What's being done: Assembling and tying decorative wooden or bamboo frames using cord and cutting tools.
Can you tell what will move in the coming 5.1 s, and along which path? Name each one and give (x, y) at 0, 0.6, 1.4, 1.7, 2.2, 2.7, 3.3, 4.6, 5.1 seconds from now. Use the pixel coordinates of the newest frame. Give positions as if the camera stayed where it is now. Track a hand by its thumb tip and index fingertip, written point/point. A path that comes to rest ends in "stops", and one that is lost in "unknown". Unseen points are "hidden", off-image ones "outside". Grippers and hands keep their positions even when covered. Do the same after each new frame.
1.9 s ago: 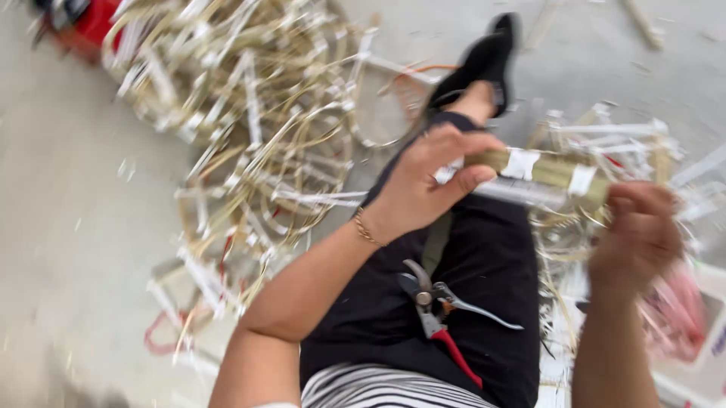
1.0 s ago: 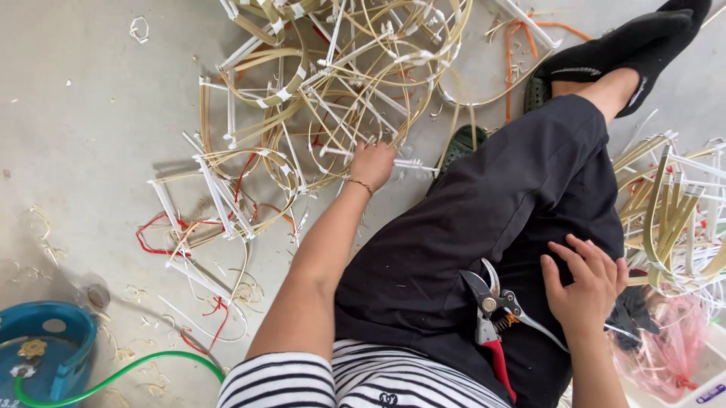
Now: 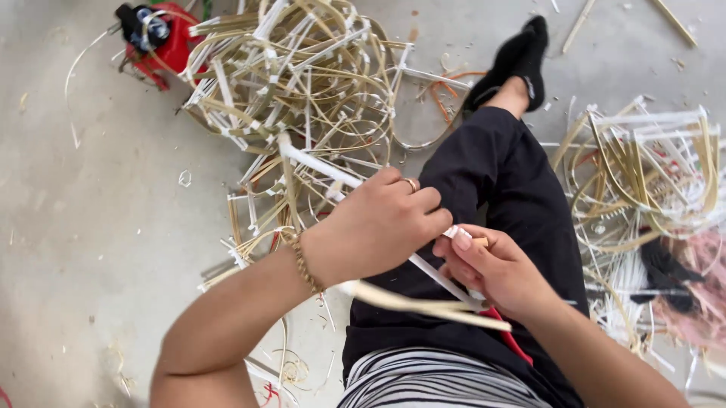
bent bamboo frame with white crossbars: (369, 238) (435, 249) (435, 247) (436, 247) (427, 251) (427, 248) (438, 234) (426, 248) (425, 245)
white tying strip: (454, 232) (528, 232) (536, 234) (561, 285) (509, 261) (537, 215) (495, 241) (535, 264) (509, 262)
left hand: (427, 227)/(429, 221) (497, 261)/(505, 242) (494, 262)/(499, 245) (505, 254)/(502, 240) (487, 234)/(511, 229) (496, 251)/(491, 234) (483, 217)/(506, 209) (489, 225)/(506, 216) (491, 218)/(507, 209)
right hand: (462, 237)/(442, 257) (557, 195)/(544, 207) (578, 213)/(557, 222) (606, 315)/(600, 321) (515, 347)/(529, 351) (586, 192)/(588, 187) (518, 265)/(527, 264) (567, 332)/(565, 306) (536, 339)/(539, 325)

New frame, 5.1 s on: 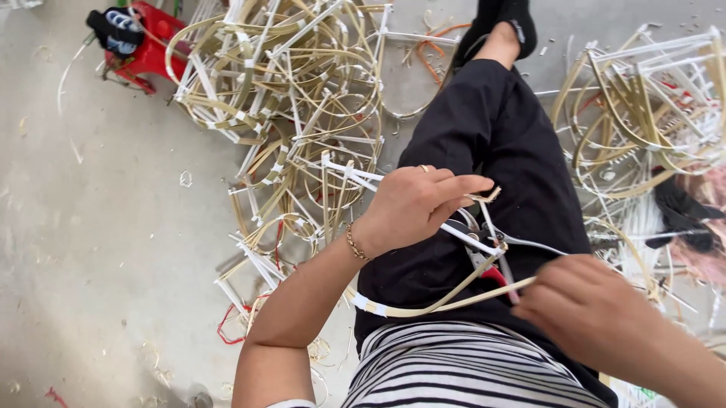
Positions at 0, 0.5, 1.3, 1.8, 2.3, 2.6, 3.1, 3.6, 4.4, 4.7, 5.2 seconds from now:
white tying strip: (497, 244) (495, 229) (507, 200) (482, 231) (491, 229) (508, 193) (486, 222) (511, 217) (494, 270) (523, 218) (526, 184)
left hand: (468, 202)/(485, 191) (465, 210)/(481, 204) (480, 232)/(482, 217) (468, 200)/(485, 186) (477, 208)/(491, 194) (490, 231)/(487, 218) (472, 196)/(485, 186) (476, 197)/(491, 186) (493, 226)/(491, 206) (496, 231)/(489, 204) (501, 229)/(487, 219)
right hand: (530, 322)/(531, 307) (512, 265)/(514, 252) (537, 175)/(539, 172) (493, 285)/(493, 274) (510, 269)/(511, 261) (531, 162)/(528, 161) (496, 276)/(500, 259) (525, 252)/(535, 245) (491, 322)/(508, 319) (541, 227)/(548, 223) (519, 226)/(491, 203)

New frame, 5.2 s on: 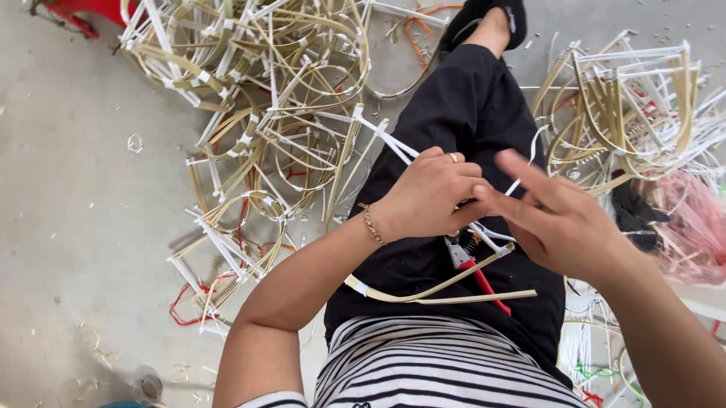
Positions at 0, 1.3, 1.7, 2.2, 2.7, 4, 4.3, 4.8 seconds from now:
bent bamboo frame with white crossbars: (403, 221) (417, 148) (412, 149) (405, 190) (398, 241) (401, 235) (403, 231) (411, 232)
white tying strip: (524, 170) hidden hidden hidden hidden (481, 224) (485, 230) (483, 204)
left hand: (495, 214)/(481, 203) (242, 208)/(316, 152) (336, 57)/outside (393, 50)/(396, 22) (452, 194)/(471, 160) (471, 223)/(488, 213) (469, 219)/(494, 210) (478, 222)/(492, 211)
right hand: (511, 212)/(489, 187) (486, 116)/(498, 109) (464, 134)/(477, 132) (450, 199)/(457, 195) (446, 219)/(447, 220) (473, 237)/(479, 224) (488, 249)/(489, 240) (484, 184)/(475, 198)

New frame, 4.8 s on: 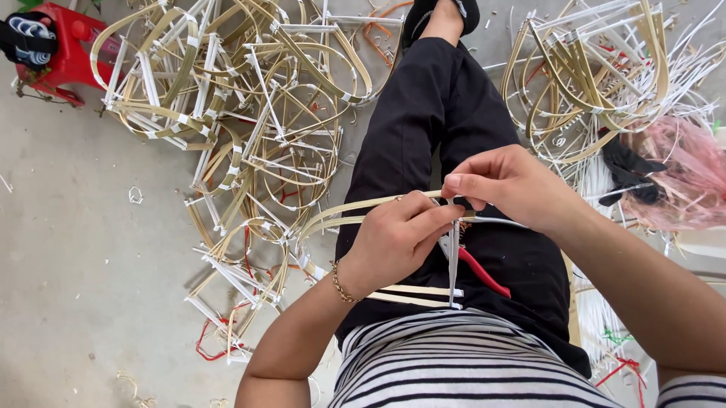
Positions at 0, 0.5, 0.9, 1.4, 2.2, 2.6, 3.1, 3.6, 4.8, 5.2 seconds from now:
white tying strip: (451, 204) (438, 187) (440, 245) (506, 199) (463, 191) (460, 196) (458, 213) (455, 213) (459, 221) (459, 231)
left hand: (448, 224)/(458, 212) (447, 229)/(454, 219) (440, 219)/(441, 210) (453, 210)/(462, 203) (462, 223)/(464, 216) (453, 210)/(446, 199) (449, 201)/(456, 191) (448, 204)/(456, 193) (457, 239)/(451, 227) (449, 226)/(454, 215)
right hand: (451, 182)/(446, 196) (459, 192)/(449, 184) (456, 194)/(456, 170) (486, 213)/(491, 213) (457, 185)/(466, 182) (456, 185)/(467, 181) (451, 231)/(458, 216) (454, 236)/(456, 217) (475, 223)/(462, 223) (471, 242)/(472, 231)

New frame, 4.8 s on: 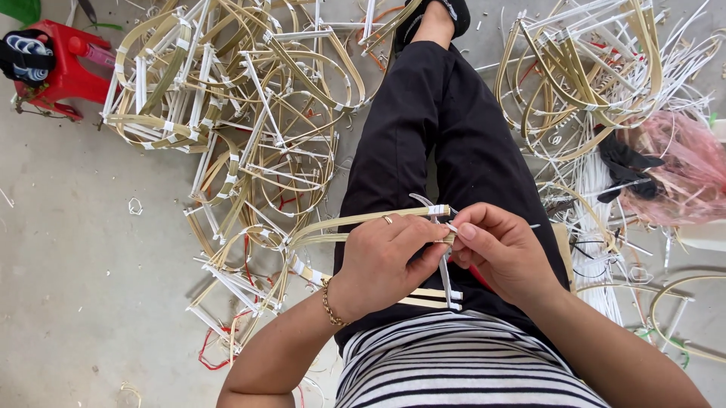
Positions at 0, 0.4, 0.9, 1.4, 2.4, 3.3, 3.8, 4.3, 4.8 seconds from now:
bent bamboo frame with white crossbars: (374, 255) (371, 254) (370, 257) (370, 257) (371, 258) (369, 257) (372, 255) (381, 249) (415, 243)
white tying strip: (451, 228) (450, 238) (451, 232) (452, 233) (451, 227) (447, 224) (448, 223) (429, 228) (421, 198)
left hand: (447, 247)/(441, 235) (438, 234)/(443, 223) (445, 243)/(445, 231) (445, 240)/(440, 230) (445, 239)/(436, 228) (442, 230)/(434, 220) (441, 229)/(433, 219) (419, 212)/(427, 204) (417, 192)/(421, 187)
right hand: (467, 229)/(455, 230) (462, 249)/(464, 238) (464, 237)/(463, 223) (467, 233)/(457, 226) (467, 231)/(458, 218) (459, 230)/(454, 217) (464, 225)/(449, 212) (434, 272)/(433, 266) (502, 230)/(494, 223)

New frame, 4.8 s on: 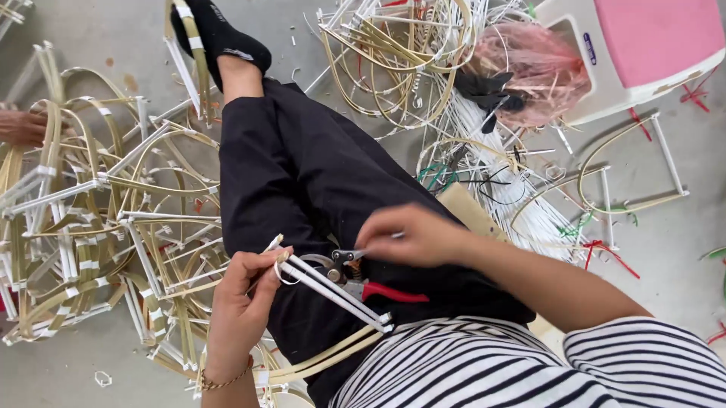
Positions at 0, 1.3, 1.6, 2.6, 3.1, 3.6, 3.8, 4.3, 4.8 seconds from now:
bent bamboo frame with white crossbars: (301, 317) (289, 280) (273, 321) (269, 395) (268, 385) (269, 381) (270, 379) (264, 386) (263, 387)
white tying strip: hidden (413, 86) (325, 167) (355, 352) (290, 286) (321, 287) (336, 307) (317, 291) (302, 288)
left hand: (276, 270)/(277, 263) (282, 235)/(285, 223) (280, 266)/(282, 251) (288, 340)/(286, 328) (286, 327)/(278, 311) (281, 323)/(282, 314) (283, 320)/(284, 312) (283, 332)/(279, 322) (285, 333)/(277, 324)
right hand: (373, 250)/(366, 245) (404, 99)/(402, 95) (327, 171)/(315, 170) (369, 316)/(355, 322) (321, 274)/(312, 281) (346, 258)/(327, 255) (360, 277)/(338, 278) (351, 251)/(330, 255) (335, 252)/(306, 261)

